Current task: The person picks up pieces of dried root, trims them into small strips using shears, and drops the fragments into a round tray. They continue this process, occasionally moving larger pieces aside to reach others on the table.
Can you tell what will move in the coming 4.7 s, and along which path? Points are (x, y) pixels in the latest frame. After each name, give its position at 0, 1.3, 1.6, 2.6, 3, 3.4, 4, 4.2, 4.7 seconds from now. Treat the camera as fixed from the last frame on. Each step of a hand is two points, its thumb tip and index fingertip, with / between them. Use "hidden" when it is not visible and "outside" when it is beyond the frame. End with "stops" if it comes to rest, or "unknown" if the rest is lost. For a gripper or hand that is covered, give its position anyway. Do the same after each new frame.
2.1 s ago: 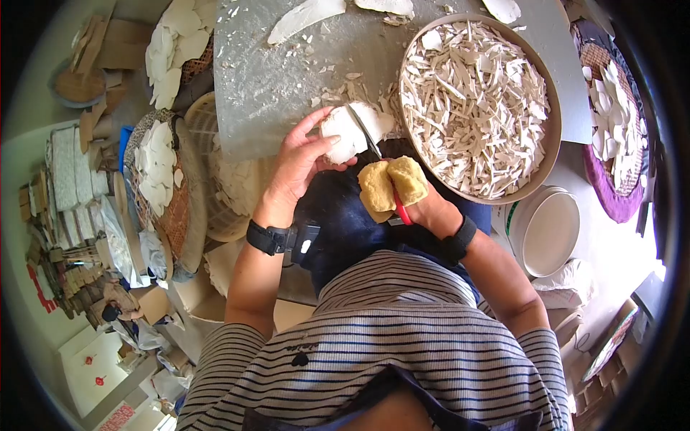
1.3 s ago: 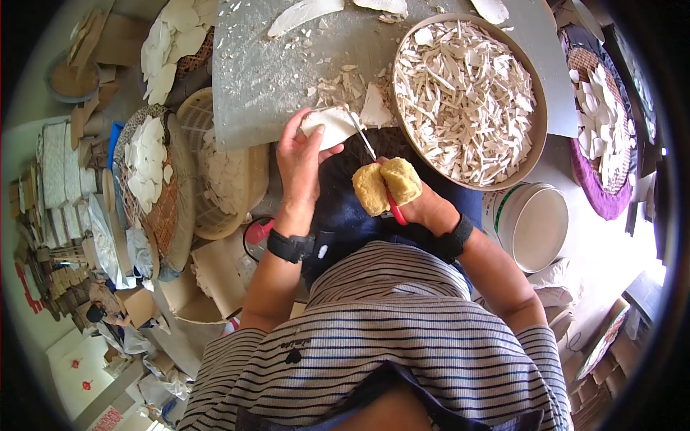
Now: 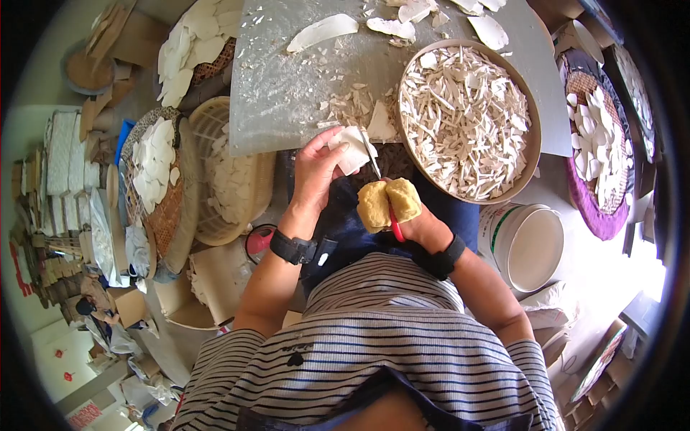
shears with yellow padded handles: (383, 190) (366, 249) (364, 243) (382, 220) (394, 200) (404, 188) (424, 185) (419, 190) (413, 194)
broad white root slice: (351, 149) hidden (288, 152) hidden hidden hidden hidden hidden hidden
long white root slice: (323, 30) (323, 30) (323, 30) (336, 30) (318, 73) (340, 152) (364, 141) (358, 124) (361, 124)
left hand: (345, 146)/(344, 129) (376, 128)/(363, 122) (287, 161)/(286, 161) (322, 38)/(314, 27) (289, 81)/(300, 72) (329, 161)/(317, 117) (347, 150)/(326, 115) (337, 127)/(308, 111) (356, 123)/(323, 92)
right hand: (368, 219)/(363, 202) (360, 254)/(364, 244) (358, 254)/(355, 245) (382, 236)/(377, 227) (394, 198)/(385, 199) (394, 213)/(384, 192) (410, 198)/(403, 188) (419, 195)/(408, 188) (401, 216)/(400, 204)

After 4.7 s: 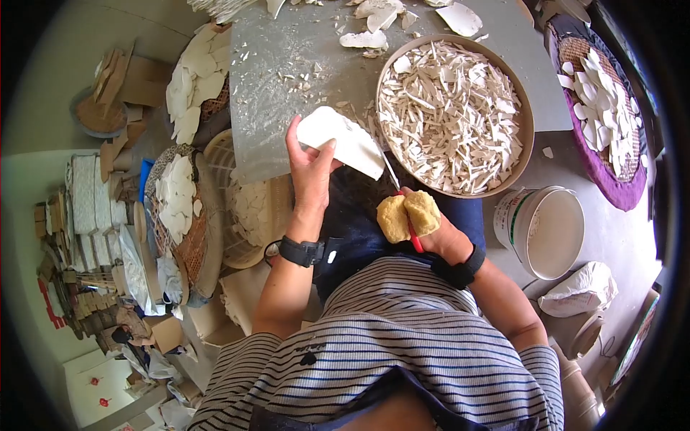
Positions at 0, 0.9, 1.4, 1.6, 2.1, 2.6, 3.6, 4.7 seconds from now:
long white root slice: (341, 141) (356, 155) (357, 164) (363, 172) (362, 179) (351, 175) (331, 182) hidden
left hand: (334, 142)/(303, 119) (352, 151)/(333, 121) (358, 162)/(344, 128) (361, 167)/(348, 132) (361, 175)/(354, 136) (339, 187)/(336, 165) (318, 179)/(327, 161) (384, 20)/(393, 1)
right hand: (393, 221)/(391, 210) (389, 218)/(384, 210) (388, 221)/(384, 208) (386, 219)/(383, 206) (387, 222)/(383, 207) (386, 220)/(383, 206) (386, 225)/(382, 212) (404, 231)/(405, 218)

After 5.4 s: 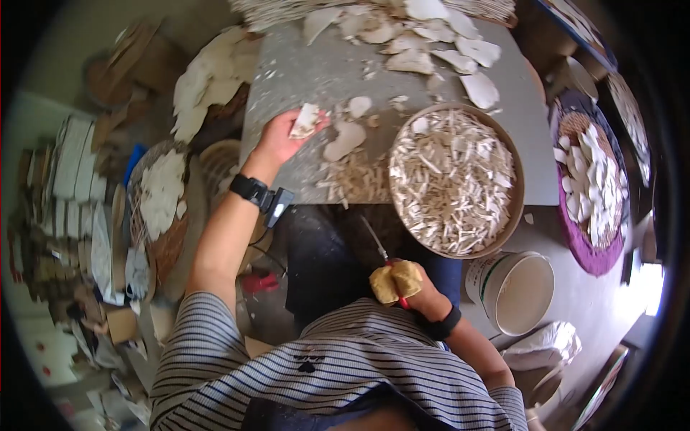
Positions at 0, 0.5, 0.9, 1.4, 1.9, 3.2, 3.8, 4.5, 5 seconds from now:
shears with yellow padded handles: (390, 268) (386, 247) (373, 244) (371, 234) (373, 232) (372, 252) (355, 270) (361, 269) (350, 275)
small rough-edged root piece: (305, 121) (334, 204) (340, 195) (353, 192) (348, 197) (345, 212) hidden hidden hidden
curved notched root piece: (345, 140) (345, 140) (345, 140) (345, 140) (345, 140) (345, 140) (347, 139) (277, 184) hidden
left hand: (304, 114)/(317, 108) (327, 201)/(335, 183) (336, 201)/(327, 186) (340, 195)/(340, 180) (345, 195)/(345, 183) (336, 207)/(338, 203) (340, 155)/(336, 142) (271, 209)/(276, 201) (181, 298)/(185, 291)
right hand: (383, 289)/(383, 274) (377, 266)/(371, 248) (356, 270)/(350, 257) (361, 256)/(353, 245) (360, 253)/(353, 241) (357, 275)/(355, 262) (353, 283)/(349, 270) (354, 272)/(347, 273) (342, 283)/(339, 278)

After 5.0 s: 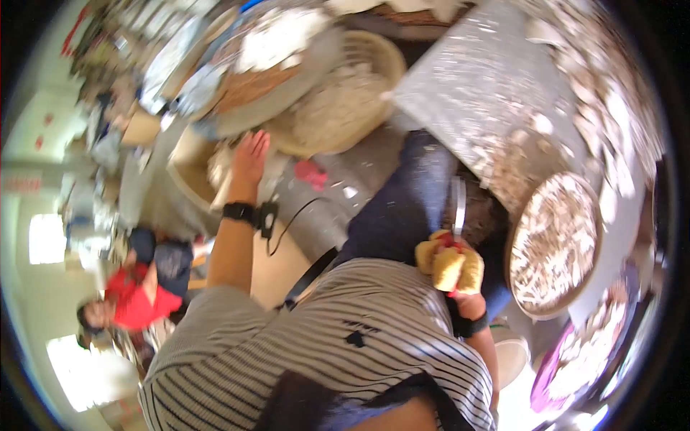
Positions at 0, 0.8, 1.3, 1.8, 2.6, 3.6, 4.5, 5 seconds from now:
shears with yellow padded handles: (454, 246) (473, 252) (456, 243) (451, 242) (452, 242) (451, 245) stops
tiny white root fragment: hidden (528, 142) (416, 187) (413, 200) (420, 202) (427, 203) (434, 211) (429, 212)
left hand: (247, 137)/(254, 133) (522, 140)/(522, 138) (415, 187)/(423, 186) (414, 201)/(412, 194) (422, 205)/(415, 201) (428, 208)/(422, 204) (434, 215)/(431, 207) (424, 215)/(429, 208)
right hand: (444, 247)/(440, 239) (478, 247)/(464, 242) (443, 244)/(439, 240) (435, 233)/(434, 227) (441, 235)/(442, 223) (433, 241)/(436, 221) (430, 252)/(435, 224) (432, 255)/(438, 224)

